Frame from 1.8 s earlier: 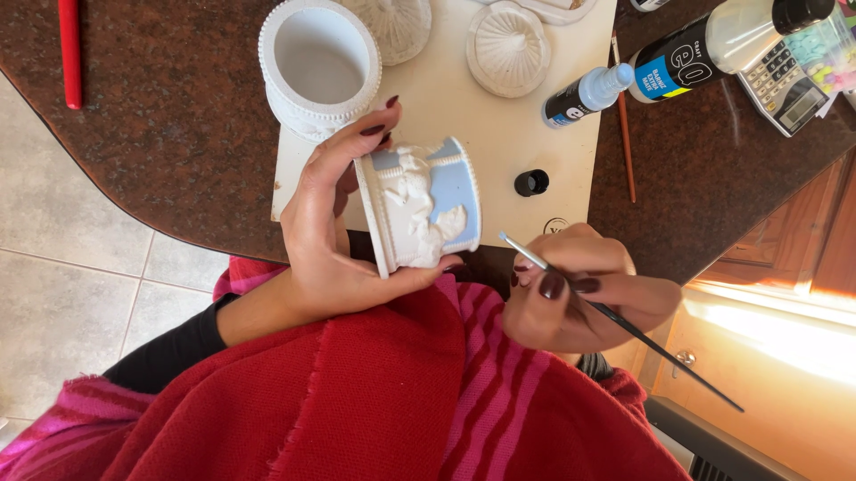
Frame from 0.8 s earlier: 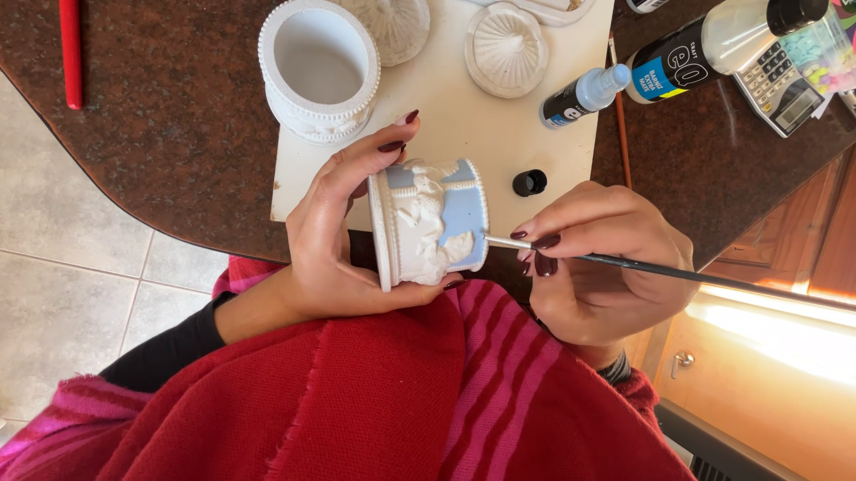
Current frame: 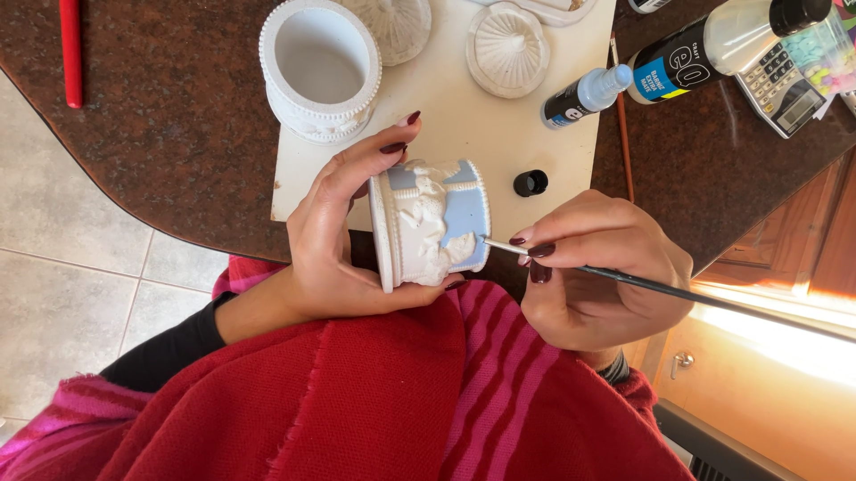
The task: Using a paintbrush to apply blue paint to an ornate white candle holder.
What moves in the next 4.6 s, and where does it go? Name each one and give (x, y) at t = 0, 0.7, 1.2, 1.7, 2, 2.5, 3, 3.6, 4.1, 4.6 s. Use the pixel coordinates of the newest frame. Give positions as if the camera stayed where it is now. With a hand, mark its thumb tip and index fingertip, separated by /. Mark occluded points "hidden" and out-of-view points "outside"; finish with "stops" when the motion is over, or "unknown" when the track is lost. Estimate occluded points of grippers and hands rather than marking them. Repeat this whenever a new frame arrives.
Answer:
blue and white ornate candle holder: (429, 223) (428, 223) (427, 220) (425, 218) (424, 214) (423, 212) (435, 213) (418, 208) stops
thin black-handled paintbrush: (666, 289) (648, 340) (628, 353) (619, 358) (612, 369) (609, 371) (629, 348) (620, 310) (578, 323) (571, 324)
left hand: (452, 274)/(395, 151) (451, 274)/(393, 152) (450, 272)/(393, 151) (448, 269)/(387, 146) (450, 266)/(383, 142) (450, 265)/(381, 140) (459, 260)/(394, 139) (451, 253)/(377, 134) (452, 247)/(378, 130) (451, 246)/(378, 131)
right hand: (536, 250)/(554, 244) (520, 269)/(545, 263) (511, 274)/(539, 270) (506, 280)/(534, 273) (498, 277)/(527, 274) (504, 281)/(534, 278) (575, 280)/(607, 281) (551, 247)/(556, 243) (511, 274)/(534, 259) (506, 270)/(528, 259)

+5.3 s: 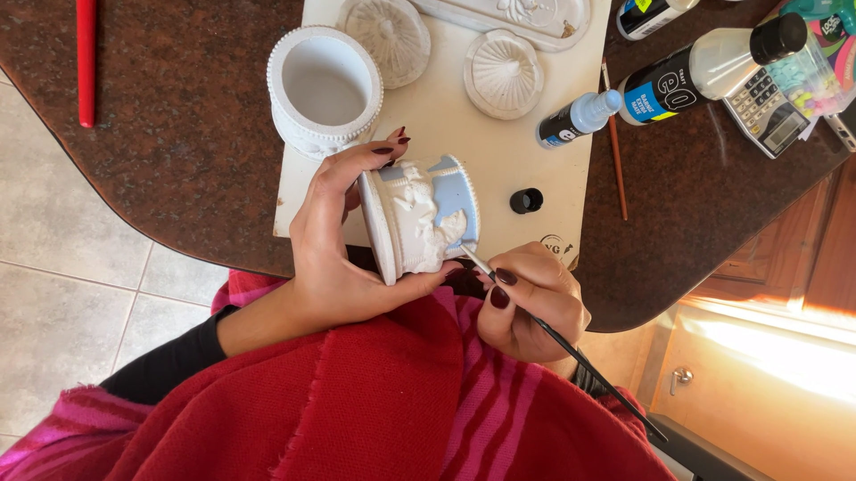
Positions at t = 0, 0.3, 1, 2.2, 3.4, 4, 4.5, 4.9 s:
thin black-handled paintbrush: (562, 342) (567, 340) (563, 342) (643, 233) (630, 266) (580, 266) stops
right hand: (497, 287)/(513, 273) (497, 285)/(515, 274) (492, 289)/(510, 276) (622, 216)/(618, 220) (602, 258)/(594, 250) (515, 268)/(514, 248) stops

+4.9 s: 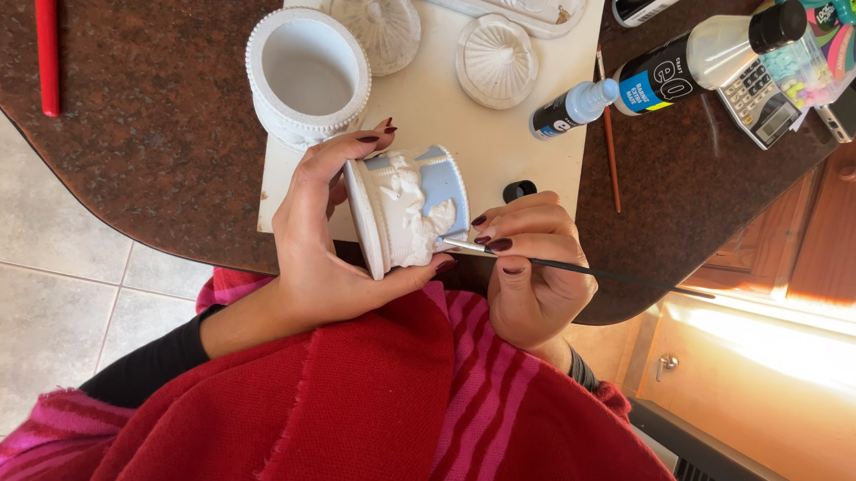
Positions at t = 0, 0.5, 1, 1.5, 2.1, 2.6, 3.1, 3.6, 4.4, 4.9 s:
blue and white ornate candle holder: (408, 211) (407, 212) (408, 209) (406, 208) (407, 209) (405, 209) (407, 207) (406, 209) (422, 236) (424, 216)
thin black-handled paintbrush: (572, 267) (578, 266) (540, 336) (530, 349) (531, 348) (533, 347) (547, 338) (554, 324) (666, 264) (510, 249)
left hand: (441, 254)/(366, 139) (441, 255)/(366, 136) (441, 251)/(366, 138) (438, 248)/(366, 138) (440, 248)/(365, 138) (440, 248)/(364, 138) (442, 251)/(365, 136) (439, 250)/(364, 139) (452, 290)/(387, 189) (459, 267)/(379, 190)
right hand: (503, 263)/(504, 245) (510, 259)/(508, 241) (473, 295)/(497, 277) (456, 290)/(483, 278) (458, 290)/(484, 277) (461, 290)/(488, 276) (476, 283)/(500, 270) (491, 271)/(513, 259) (636, 233)/(641, 221) (413, 334)/(512, 172)

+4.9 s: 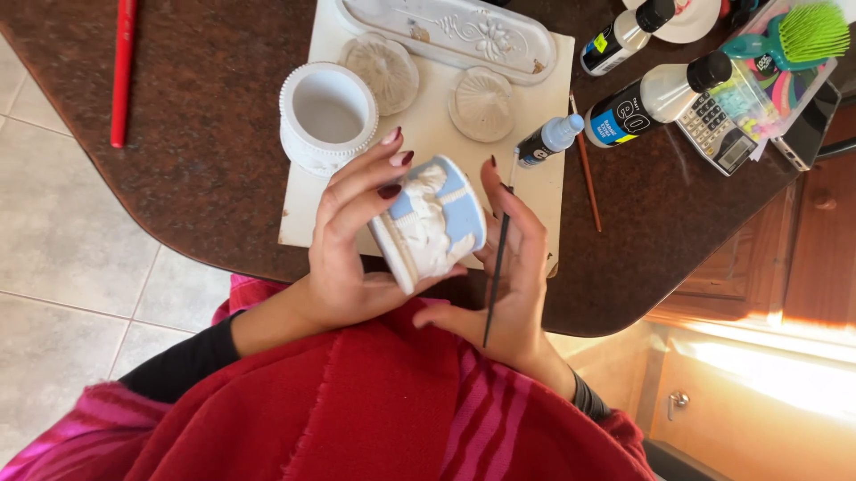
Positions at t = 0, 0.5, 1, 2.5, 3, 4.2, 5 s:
blue and white ornate candle holder: (428, 223) (450, 212) (450, 212) (483, 220) (511, 222) (413, 217) (419, 222)
thin black-handled paintbrush: (500, 251) (508, 254) (585, 249) (567, 267) (588, 270) (572, 203) (603, 204)
left hand: (459, 270)/(393, 198) (439, 268)/(390, 191) (438, 255)/(403, 212) (428, 309)/(390, 181) (170, 191)/(404, 129) (379, 245)/(423, 167) (397, 260)/(425, 173)
right hand: (420, 327)/(500, 188) (414, 278)/(494, 208) (517, 305)/(609, 195) (458, 272)/(570, 219) (475, 263)/(595, 228) (585, 193)/(569, 198) (587, 201)/(569, 204)

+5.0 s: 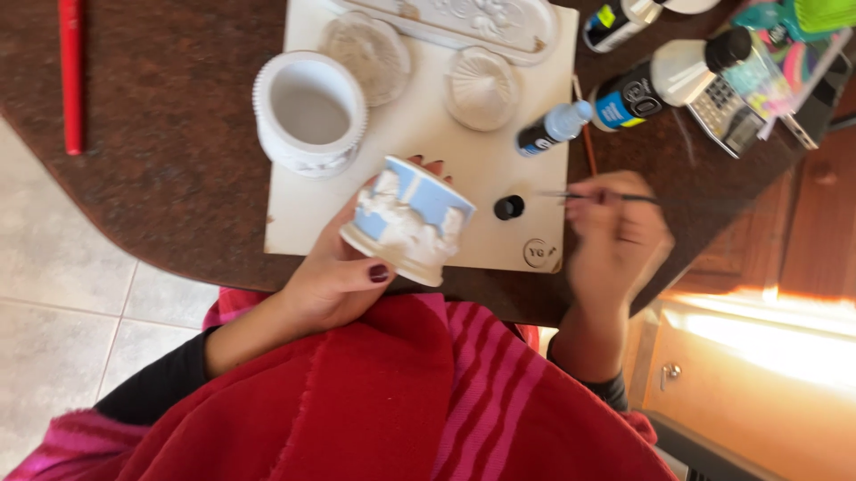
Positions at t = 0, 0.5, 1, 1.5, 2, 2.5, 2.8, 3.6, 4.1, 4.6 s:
blue and white ornate candle holder: (409, 222) (412, 231) (407, 230) (413, 233) (430, 249) (426, 242) stops
thin black-handled paintbrush: (605, 196) (595, 338) (573, 363) (539, 307) (579, 317) (562, 347) (558, 347) stops
left hand: (386, 267)/(415, 166) (395, 282)/(418, 171) (405, 302)/(387, 160) (408, 306)/(391, 166) (430, 325)/(410, 186) (431, 319)/(405, 182) stops
right hand: (587, 192)/(569, 196) (527, 299)/(542, 296) (496, 304)/(509, 295) (503, 332)/(509, 318) (513, 310)/(518, 300) (493, 311)/(516, 299) stops

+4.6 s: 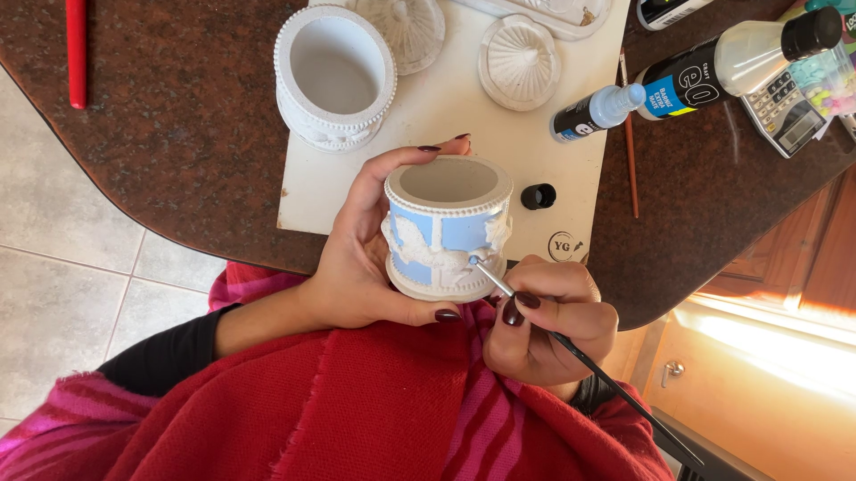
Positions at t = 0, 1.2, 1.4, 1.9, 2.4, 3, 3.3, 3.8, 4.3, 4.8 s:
thin black-handled paintbrush: (584, 359) (602, 353) (621, 333) (593, 343) (593, 341) (595, 341) (598, 344) (604, 349) (590, 360) (590, 372)
right hand: (512, 308)/(542, 297) (516, 312)/(545, 301) (563, 313)/(575, 295) (530, 307)/(552, 292) (522, 302)/(544, 286) (523, 297)/(544, 285) (525, 299)/(548, 287) (525, 301)/(547, 291) (514, 314)/(543, 300) (506, 314)/(532, 301)

